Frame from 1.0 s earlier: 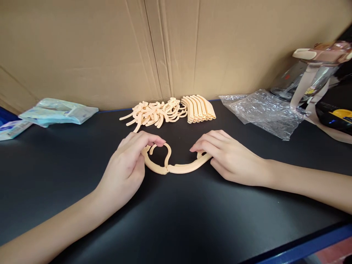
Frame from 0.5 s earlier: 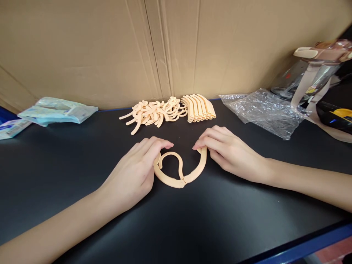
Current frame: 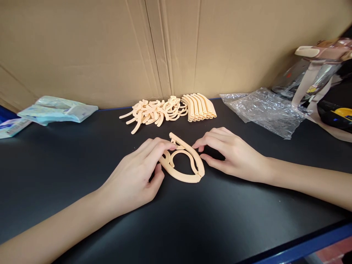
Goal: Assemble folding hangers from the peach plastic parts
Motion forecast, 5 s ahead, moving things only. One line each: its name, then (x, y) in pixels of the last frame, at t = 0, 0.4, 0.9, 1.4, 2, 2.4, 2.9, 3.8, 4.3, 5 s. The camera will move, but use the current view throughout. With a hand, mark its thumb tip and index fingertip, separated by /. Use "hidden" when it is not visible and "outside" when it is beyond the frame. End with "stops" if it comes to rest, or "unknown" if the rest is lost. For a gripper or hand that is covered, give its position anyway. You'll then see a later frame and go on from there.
assembled peach folding hanger: (183, 161) (183, 161) (174, 161) (145, 145) (132, 145) (131, 145) (123, 149) stops
peach notched hanger end piece: hidden hidden hidden hidden hidden hidden hidden (175, 133) (185, 159) (187, 161)
left hand: (158, 163)/(177, 150) (168, 169)/(182, 150) (179, 176)/(178, 146) (153, 155)/(148, 139) (139, 155)/(133, 138) (141, 150)/(133, 139) (136, 124)/(141, 132) (160, 148)/(166, 144) (177, 180)/(187, 176) (179, 186)/(186, 182)
right hand: (202, 154)/(194, 151) (201, 158)/(196, 154) (201, 169)/(189, 158) (200, 172)/(190, 163) (200, 172)/(192, 167) (201, 171)/(193, 167) (201, 171)/(193, 167) (201, 163)/(187, 137) (199, 167)/(187, 158) (200, 169)/(186, 160)

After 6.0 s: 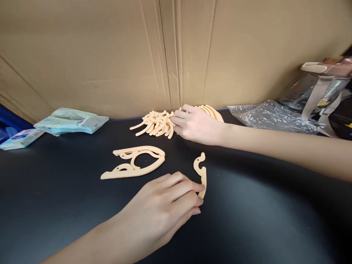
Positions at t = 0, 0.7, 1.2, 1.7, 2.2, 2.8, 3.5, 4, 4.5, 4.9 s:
peach notched hanger end piece: (203, 175) (203, 175) (199, 173) (187, 163) (187, 163) (187, 163) (193, 167) (202, 176) stops
peach notched hanger end piece: hidden hidden hidden (197, 168) (196, 169) (195, 169) (197, 172) (205, 177) stops
peach hanger hook: hidden hidden hidden hidden hidden hidden (179, 112) (197, 160) (204, 167) (209, 166)
left hand: (199, 204)/(203, 211) (199, 207)/(200, 212) (197, 199)/(199, 206) (192, 189)/(202, 176) (190, 189)/(201, 187) (189, 189)/(201, 186) (198, 201)/(200, 193) (193, 202)/(207, 201) (190, 198)/(206, 197) (189, 192)/(205, 191)
right hand: (177, 124)/(184, 132) (176, 112)/(179, 126) (196, 129)/(203, 143) (211, 227)/(202, 204) (186, 138)/(177, 139) (179, 130)/(182, 125) (187, 117)/(189, 122) (209, 164)/(213, 167) (213, 170)/(216, 172) (218, 155)/(212, 151)

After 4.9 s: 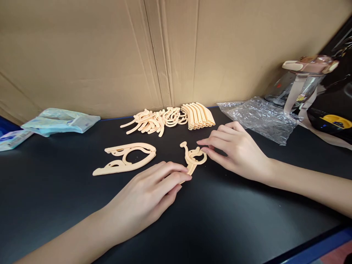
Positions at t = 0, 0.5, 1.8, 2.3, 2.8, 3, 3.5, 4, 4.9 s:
peach hanger hook: (193, 158) (196, 159) (200, 164) stops
peach curved grooved hanger arm: hidden hidden hidden hidden hidden hidden (211, 117) (218, 127) (228, 145)
peach curved grooved hanger arm: hidden hidden hidden hidden hidden hidden hidden (222, 129) (240, 154)
peach curved grooved hanger arm: hidden hidden hidden hidden (209, 110) (209, 110) (210, 110) (217, 112) (217, 112)
left hand: (176, 183)/(190, 180) (173, 177)/(190, 175) (174, 181)/(192, 178) (174, 182)/(192, 178) (174, 181)/(192, 178) (174, 182)/(192, 178) (174, 182)/(192, 178) (175, 182)/(194, 178) (182, 191)/(198, 175)
right hand: (203, 148)/(199, 145) (203, 157)/(197, 151) (212, 126)/(211, 117) (209, 130)/(205, 117) (211, 125)/(209, 121) (211, 125)/(209, 121) (211, 126)/(211, 122) (214, 131)/(219, 131) (223, 146)/(238, 145)

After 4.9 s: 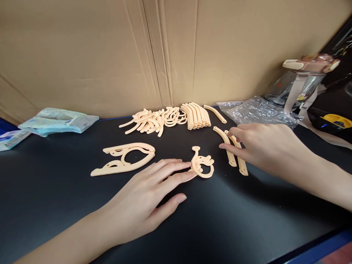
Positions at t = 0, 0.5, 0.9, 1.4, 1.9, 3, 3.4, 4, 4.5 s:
peach notched hanger end piece: (193, 170) (193, 170) (193, 170) (193, 170) (193, 170) (193, 170) (193, 170) (193, 170) (198, 182)
peach notched hanger end piece: (195, 175) (195, 175) (195, 175) (195, 175) (195, 175) (195, 175) (195, 175) (195, 175) (198, 187)
peach hanger hook: (200, 164) (200, 164) (200, 164) (200, 164) (200, 164) (200, 164) (200, 164) (200, 168) (205, 176)
peach curved grooved hanger arm: (228, 145) (210, 148) (202, 149) (194, 147) (198, 148) (195, 146) (194, 144) (189, 145) (189, 145)
peach curved grooved hanger arm: (240, 154) (217, 144) (204, 145) (192, 143) (194, 143) (193, 141) stops
peach curved grooved hanger arm: (216, 112) (216, 112) (216, 112) (216, 112) (216, 112) (208, 114) stops
left hand: (181, 193)/(198, 176) (182, 194)/(197, 175) (180, 185)/(189, 171) (179, 183)/(184, 166) (180, 181)/(184, 167) (175, 176)/(178, 166) (175, 177)/(177, 166) (178, 182)/(182, 174) (181, 193)/(186, 195)
right hand: (222, 146)/(238, 145) (219, 148)/(209, 142) (211, 149)/(195, 139) (200, 150)/(187, 142) (221, 122)/(217, 121) (207, 148)/(203, 143) (205, 145)/(202, 141) (207, 157)/(189, 159) (207, 167)/(204, 168)

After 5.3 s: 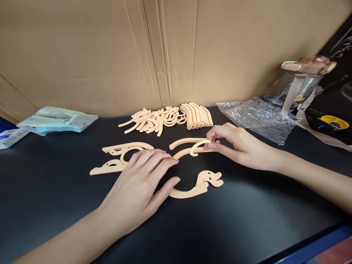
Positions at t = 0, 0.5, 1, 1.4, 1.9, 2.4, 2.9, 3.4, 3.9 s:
peach hanger hook: (202, 143) (202, 141) (201, 138) (196, 142) (207, 146) (206, 147) (205, 148) (206, 149) (204, 152)
peach curved grooved hanger arm: (193, 151) (199, 166) (163, 172) (143, 193) (161, 206) (175, 181) (156, 179) (165, 176) (169, 178)
left hand: (174, 177)/(177, 165) (168, 169)/(174, 170) (144, 142)/(146, 136) (161, 147)/(166, 146) (184, 169)/(187, 180) (187, 180)/(180, 194) (173, 175)/(177, 169) (183, 180)/(177, 194) (189, 188)/(186, 196)
right hand: (209, 144)/(211, 148) (205, 147)/(209, 150) (206, 142)/(207, 136) (202, 149)/(195, 149) (202, 162)/(189, 139) (202, 163)/(190, 140) (202, 166)/(193, 146) (203, 166)/(197, 151) (201, 172)/(194, 160)

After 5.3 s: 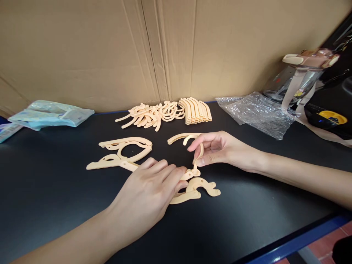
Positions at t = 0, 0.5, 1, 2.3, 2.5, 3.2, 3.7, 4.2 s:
peach hanger hook: (201, 147) (201, 147) (192, 136) (165, 138) (168, 139) (179, 144) (181, 146) (181, 146)
peach curved grooved hanger arm: (159, 172) (160, 172) (153, 175) (144, 201) (143, 202) (146, 207) (147, 208) (150, 206)
peach curved grooved hanger arm: (188, 135) (188, 135) (188, 135) (202, 158) (198, 162) (195, 163) (195, 165) (196, 166)
left hand: (183, 179)/(182, 178) (182, 177)/(183, 176) (178, 168)/(178, 169) (173, 150)/(180, 159) (174, 151)/(180, 153) (185, 165)/(190, 162) (186, 167)/(189, 170) (189, 168)/(187, 173)
right hand: (195, 166)/(189, 152) (194, 167)/(188, 153) (195, 146)/(191, 120) (198, 161)/(201, 161) (193, 168)/(195, 162) (192, 170)/(193, 161) (194, 172)/(194, 162) (193, 173)/(195, 164)

